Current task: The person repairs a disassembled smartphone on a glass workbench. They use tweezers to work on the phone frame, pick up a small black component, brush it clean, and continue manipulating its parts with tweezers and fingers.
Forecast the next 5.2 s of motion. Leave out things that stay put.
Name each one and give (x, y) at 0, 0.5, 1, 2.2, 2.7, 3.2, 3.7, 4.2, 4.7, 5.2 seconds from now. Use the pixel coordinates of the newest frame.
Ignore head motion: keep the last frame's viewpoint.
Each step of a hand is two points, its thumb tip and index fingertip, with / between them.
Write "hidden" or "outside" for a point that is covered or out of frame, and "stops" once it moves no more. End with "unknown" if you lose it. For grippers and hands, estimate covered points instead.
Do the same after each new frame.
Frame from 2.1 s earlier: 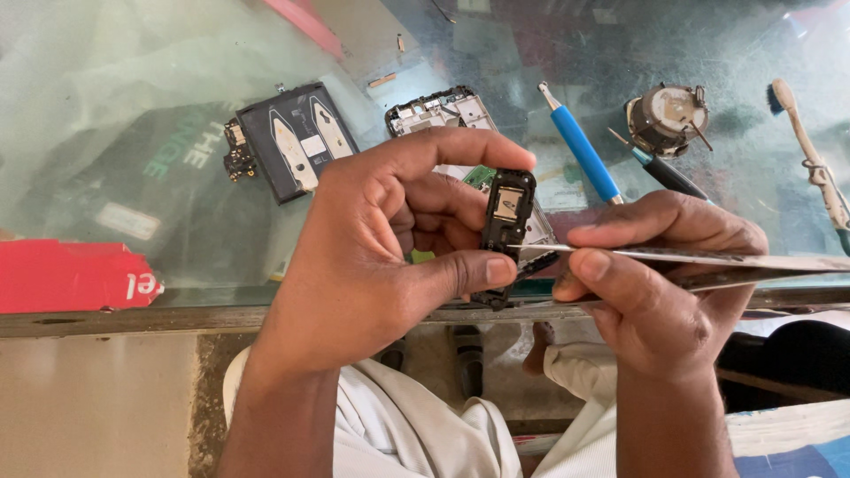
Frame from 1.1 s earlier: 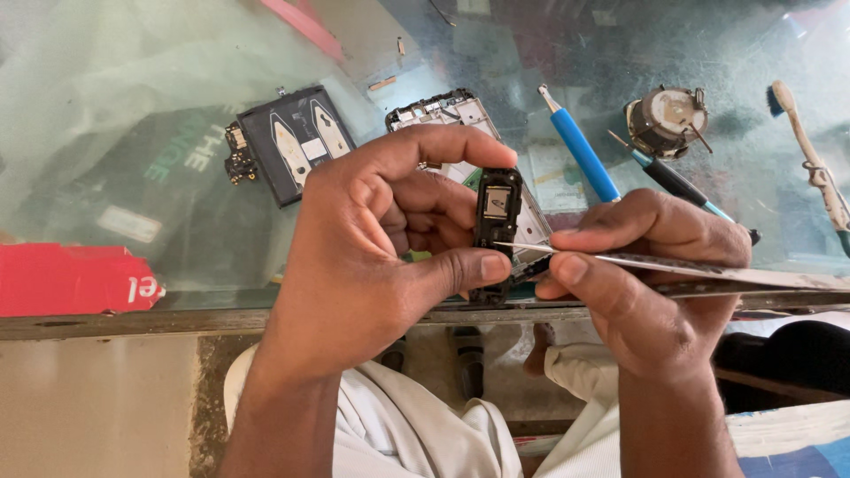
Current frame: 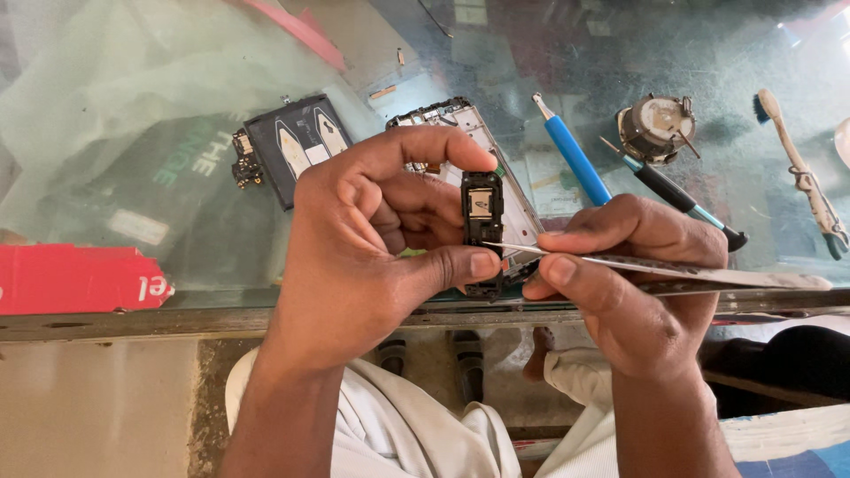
black phone speaker module: (482, 234) (483, 235) (502, 250) (501, 224) (494, 215) (496, 218) (492, 201) (492, 187) (490, 189) (500, 186)
long metal tweezers: (660, 271) (653, 279) (658, 294) (707, 277) (660, 280) (650, 280) (656, 286) (646, 296) stops
left hand: (504, 256)/(480, 157) (502, 259)/(482, 159) (511, 291)/(506, 178) (523, 263)/(510, 152) (512, 239)/(504, 143) (499, 246)/(504, 153) (510, 224)/(477, 177) (500, 215)/(488, 175) (480, 201)/(481, 180) (491, 207)/(481, 196)
right hand: (561, 252)/(563, 248) (550, 257)/(555, 248) (554, 259)/(566, 250) (645, 234)/(620, 226) (526, 217)/(561, 211) (532, 212)/(554, 200) (526, 223)/(560, 216) (505, 232)/(542, 225) (512, 224)/(553, 214) (511, 229)/(548, 221)

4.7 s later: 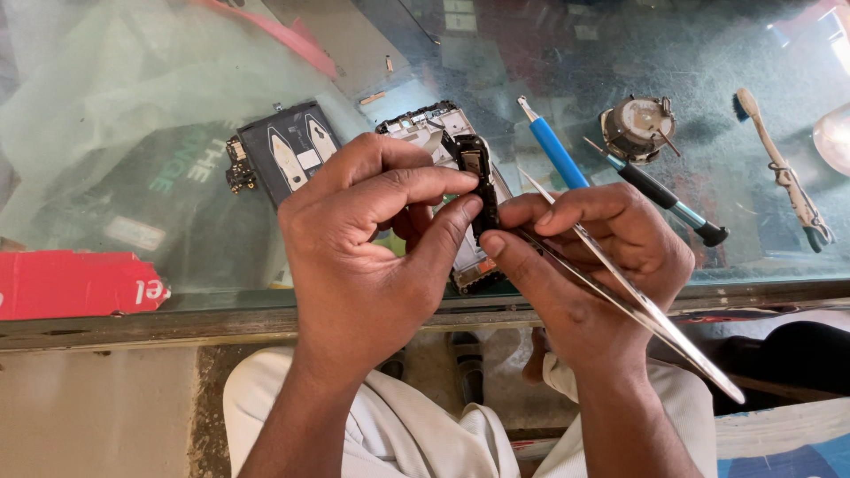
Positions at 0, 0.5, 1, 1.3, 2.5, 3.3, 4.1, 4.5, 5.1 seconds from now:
black phone speaker module: (479, 190) (489, 187) (502, 190) (502, 189) (502, 210) (497, 221) (518, 203) (513, 208) (517, 219)
long metal tweezers: (632, 292) (635, 296) (640, 296) (647, 289) (651, 287) (644, 275) (667, 267) (669, 270) (677, 275)
thin black adhesive strip: hidden hidden hidden hidden hidden (500, 233) (435, 185) (426, 175) (368, 151)
left hand: (470, 202)/(469, 181) (479, 207)/(470, 197) (486, 224)/(477, 210) (491, 223)/(476, 215) (514, 244)/(471, 220) (501, 245)/(481, 223) (418, 193)/(418, 186) (408, 185)/(406, 183) (359, 165)/(356, 160)
right hand: (503, 224)/(541, 214) (501, 229)/(537, 220) (503, 230)/(538, 222) (512, 225)/(543, 217) (521, 236)/(556, 231) (530, 220)/(571, 199) (556, 198)/(592, 202) (546, 203)/(589, 199) (548, 214)/(593, 206)

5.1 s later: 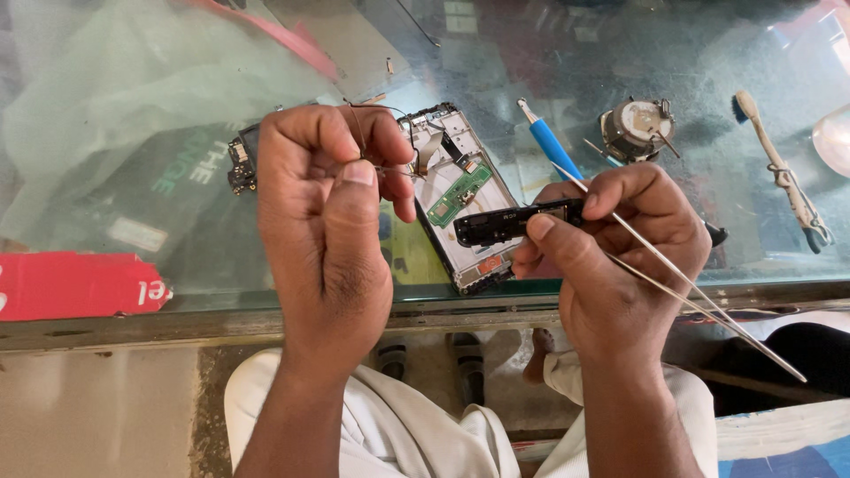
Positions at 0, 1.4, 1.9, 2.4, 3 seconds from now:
black phone speaker module: (518, 220) (512, 200) (510, 196) (501, 203) (495, 211)
long metal tweezers: (677, 276) (667, 265) (665, 259) (661, 264) (646, 263)
thin black adhesive strip: (369, 153) hidden (248, 297) (121, 367) hidden
left hand: (360, 167)/(357, 162) (312, 238)/(325, 201) (271, 331)/(248, 297) (140, 386)/(108, 367) (472, 216)/(460, 168)
right hand: (549, 215)/(593, 207) (558, 193)/(588, 196) (555, 189)/(586, 200) (550, 195)/(579, 195) (535, 198)/(566, 197)

